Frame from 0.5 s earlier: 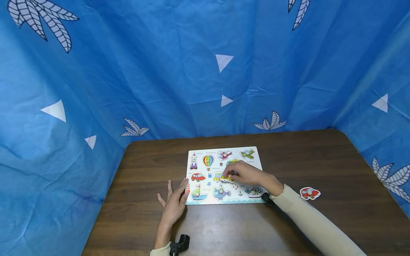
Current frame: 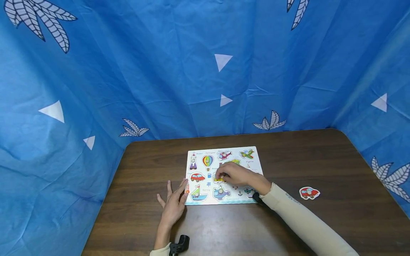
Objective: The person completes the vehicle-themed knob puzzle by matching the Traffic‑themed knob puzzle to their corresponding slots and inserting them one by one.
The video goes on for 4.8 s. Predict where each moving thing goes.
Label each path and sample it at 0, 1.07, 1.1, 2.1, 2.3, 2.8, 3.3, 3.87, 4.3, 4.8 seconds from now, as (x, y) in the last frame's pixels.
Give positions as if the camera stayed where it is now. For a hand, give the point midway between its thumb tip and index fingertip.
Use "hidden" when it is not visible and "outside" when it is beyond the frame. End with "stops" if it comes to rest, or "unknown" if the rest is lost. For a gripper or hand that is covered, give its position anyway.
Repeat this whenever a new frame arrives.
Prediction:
red car puzzle piece: (309, 193) (309, 193) (309, 193) (309, 193) (309, 193) (309, 193) (309, 193) (308, 193) (296, 186) (281, 181)
right hand: (219, 180) (230, 177) (233, 177) (283, 185) (290, 187) (307, 191) (310, 195) (307, 196) (296, 189) (280, 184)

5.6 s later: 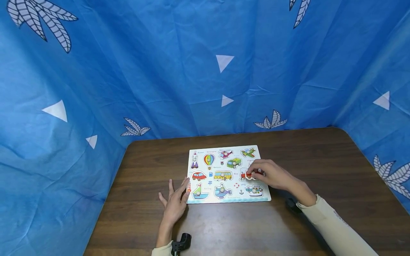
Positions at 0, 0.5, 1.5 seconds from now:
red car puzzle piece: (253, 175) (236, 176) (207, 177)
right hand: (250, 177) (232, 179) (204, 179)

